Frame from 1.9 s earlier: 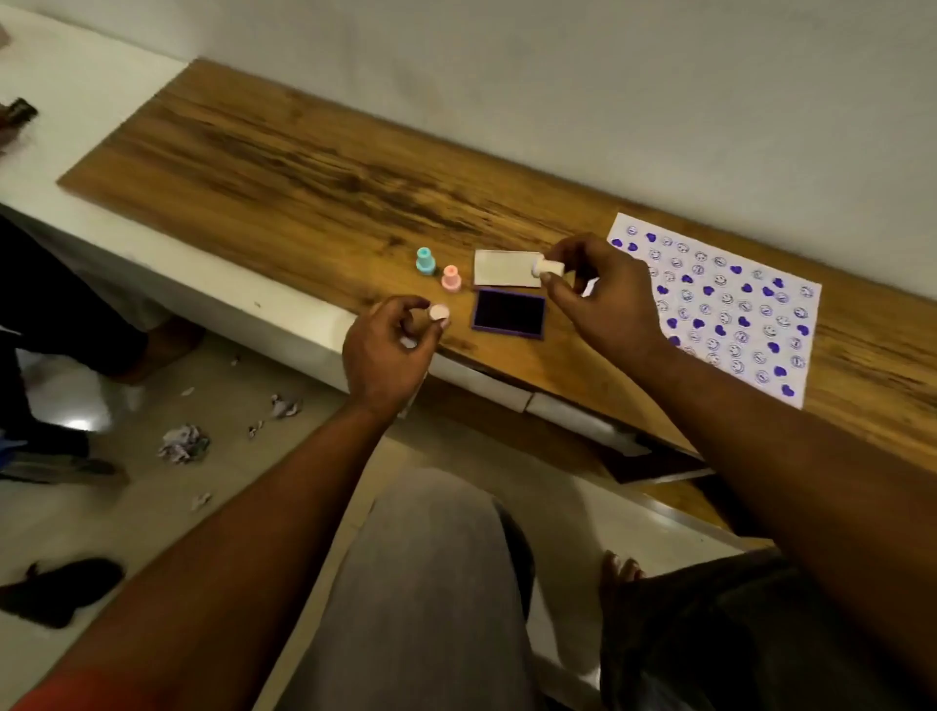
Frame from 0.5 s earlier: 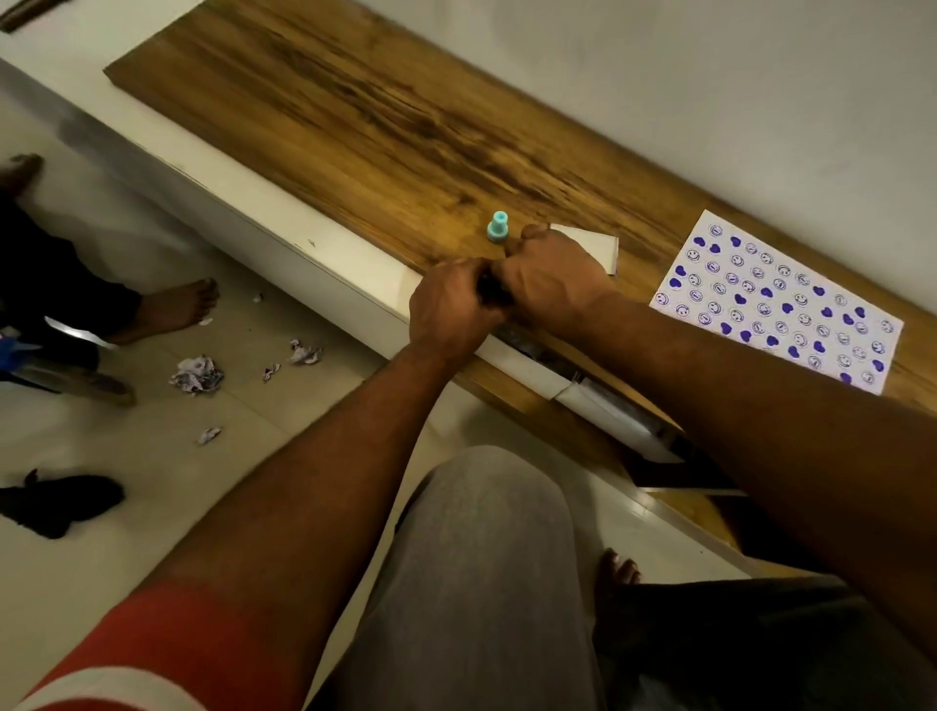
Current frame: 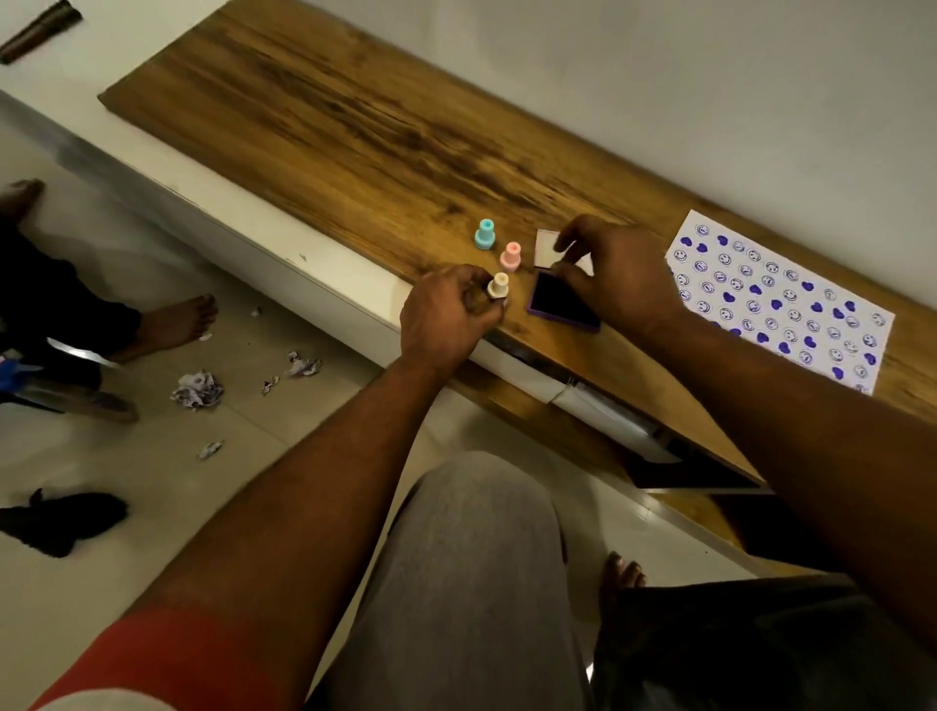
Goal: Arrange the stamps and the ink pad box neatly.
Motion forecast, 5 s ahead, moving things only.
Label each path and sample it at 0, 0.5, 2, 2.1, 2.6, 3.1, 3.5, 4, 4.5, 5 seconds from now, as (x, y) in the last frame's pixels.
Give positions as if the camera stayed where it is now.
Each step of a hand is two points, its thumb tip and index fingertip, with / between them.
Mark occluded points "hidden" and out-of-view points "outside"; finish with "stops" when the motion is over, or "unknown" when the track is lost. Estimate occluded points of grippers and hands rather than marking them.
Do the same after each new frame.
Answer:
white ink pad lid: (561, 249) (564, 250) (558, 299) (559, 299) (570, 304) (564, 300) (565, 298) (565, 296) (559, 295) (565, 290)
left hand: (506, 294)/(484, 274) (516, 316)/(491, 288) (546, 314)/(531, 297) (544, 303)/(529, 297) (538, 293)/(526, 292) (521, 302)/(515, 293) (524, 302)/(517, 299) (525, 332)/(519, 313) (533, 344)/(530, 318) (559, 318)/(535, 281)
right hand: (555, 262)/(556, 241) (556, 266)/(560, 221) (550, 321)/(551, 280) (549, 319)/(551, 280) (575, 336)/(595, 283) (575, 332)/(586, 282) (577, 326)/(586, 279) (572, 317)/(586, 255) (537, 323)/(566, 260) (564, 320)/(586, 259)

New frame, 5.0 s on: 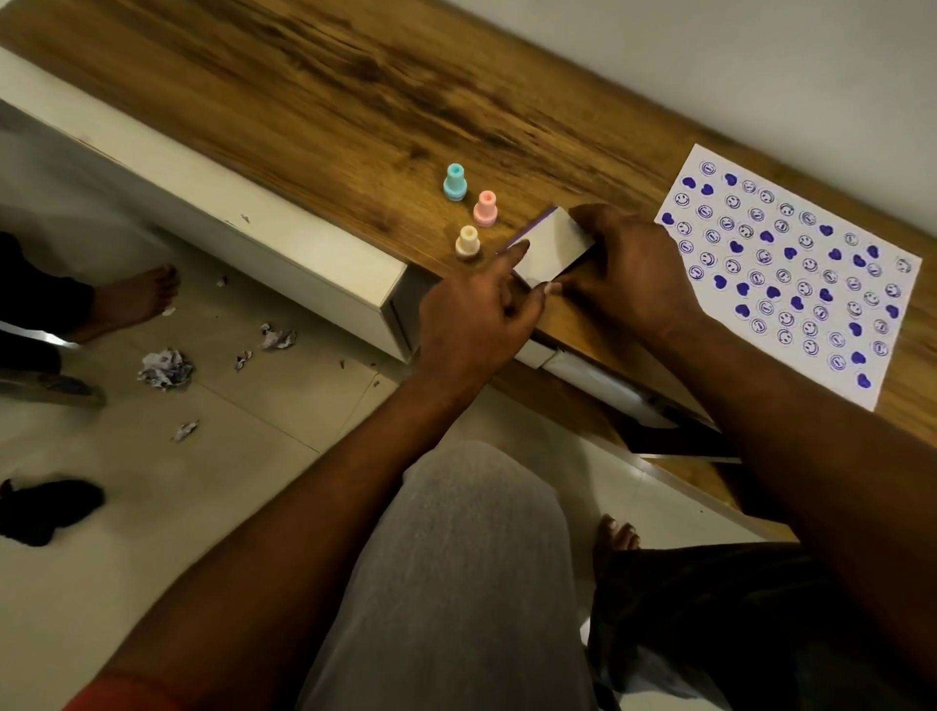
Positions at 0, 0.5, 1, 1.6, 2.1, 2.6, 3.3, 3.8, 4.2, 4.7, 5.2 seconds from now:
cream stamp: (467, 242) (467, 242) (467, 242) (467, 242) (467, 242) (467, 242) (467, 242) (467, 242) (486, 250) (474, 247) (473, 249)
teal stamp: (455, 182) (455, 182) (455, 182) (455, 182) (455, 182) (455, 182) (455, 182) (455, 182) (479, 163) (578, 83) (591, 78)
purple ink pad base: (546, 246) (542, 259) (540, 262) (566, 267) (565, 261) (582, 225) (636, 143) (620, 121) stops
white ink pad lid: (549, 246) (545, 259) (542, 262) (570, 268) (571, 260) (586, 223) (641, 141) (623, 118) stops
left hand: (543, 279)/(515, 236) (543, 278)/(508, 226) (526, 285)/(507, 230) (543, 300)/(514, 247) (558, 317)/(511, 258) (558, 321)/(511, 251) (561, 322)/(516, 250) (485, 266)/(461, 236) (499, 267)/(472, 251) (489, 265)/(464, 254) (489, 265)/(466, 254)
right hand: (549, 281)/(574, 208) (561, 286)/(549, 230) (579, 269)/(550, 227) (554, 285)/(584, 220) (547, 307)/(583, 206) (564, 267)/(598, 186) (613, 189)/(662, 108) (545, 163)/(554, 114) (476, 174)/(467, 153) (568, 99)/(594, 56) (579, 101)/(610, 55)

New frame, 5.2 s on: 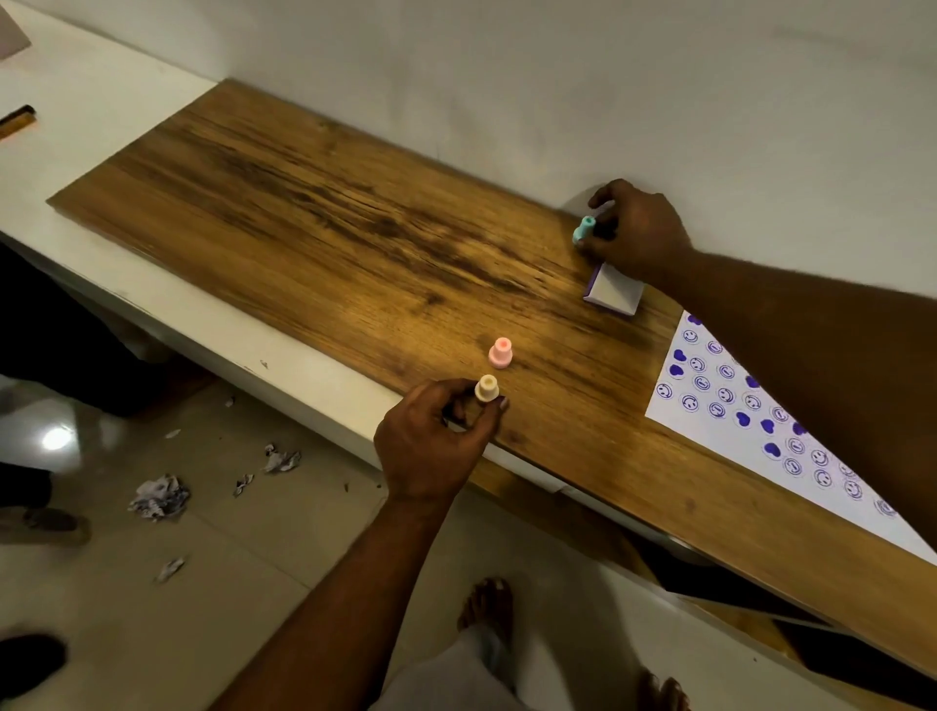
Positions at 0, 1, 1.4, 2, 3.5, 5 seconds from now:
cream stamp: (486, 388) (486, 389) (487, 388) (524, 330) (562, 264) (562, 264)
pink stamp: (501, 352) (558, 256) (570, 250) stops
purple ink pad base: (613, 290) (613, 290) (613, 290) (613, 290) (613, 290) (608, 269)
white ink pad lid: (616, 289) (616, 289) (616, 289) (616, 289) (616, 289) (611, 266)
left hand: (501, 398)/(477, 388) (501, 397)/(475, 385) (501, 396)/(476, 384) (533, 365)/(494, 326) (529, 355)/(495, 333) (530, 354)/(498, 337)
right hand: (575, 245)/(598, 207) (551, 265)/(559, 229) (567, 250)/(584, 207) (527, 327)/(522, 308) (598, 227)/(592, 186) (591, 299)/(625, 237)

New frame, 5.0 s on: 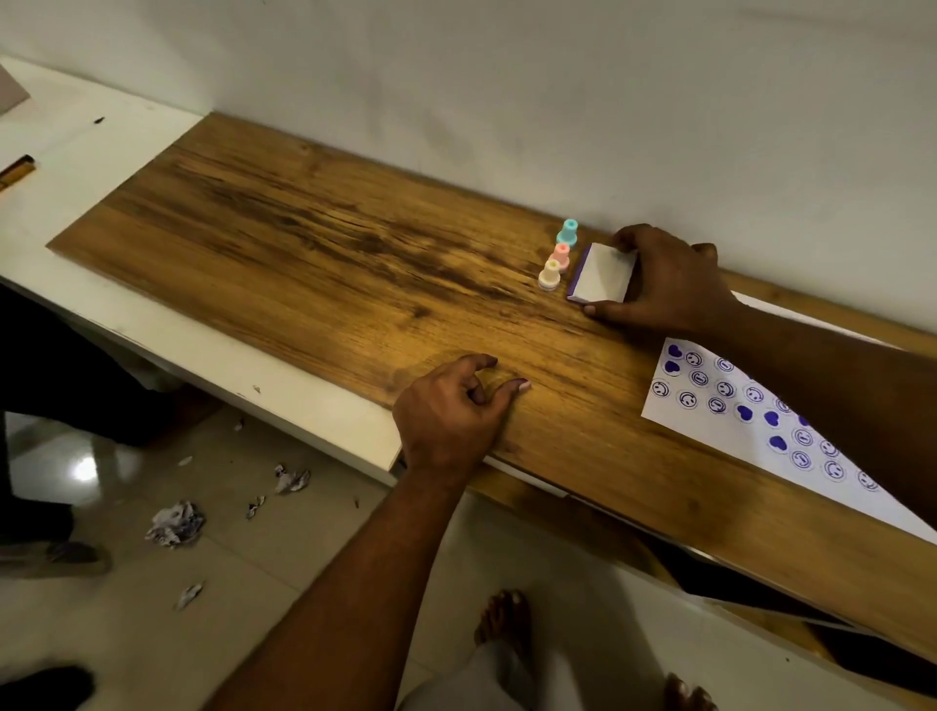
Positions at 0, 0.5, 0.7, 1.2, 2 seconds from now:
paper with purple stamp prints: (769, 413) (769, 413) (769, 413) (794, 401) (774, 392)
left hand: (524, 373)/(491, 357) (527, 376)/(507, 355) (636, 441)/(619, 386) (666, 470)/(649, 399) (661, 464)/(628, 402)
right hand: (586, 309)/(618, 242) (848, 352)/(865, 320) outside outside outside

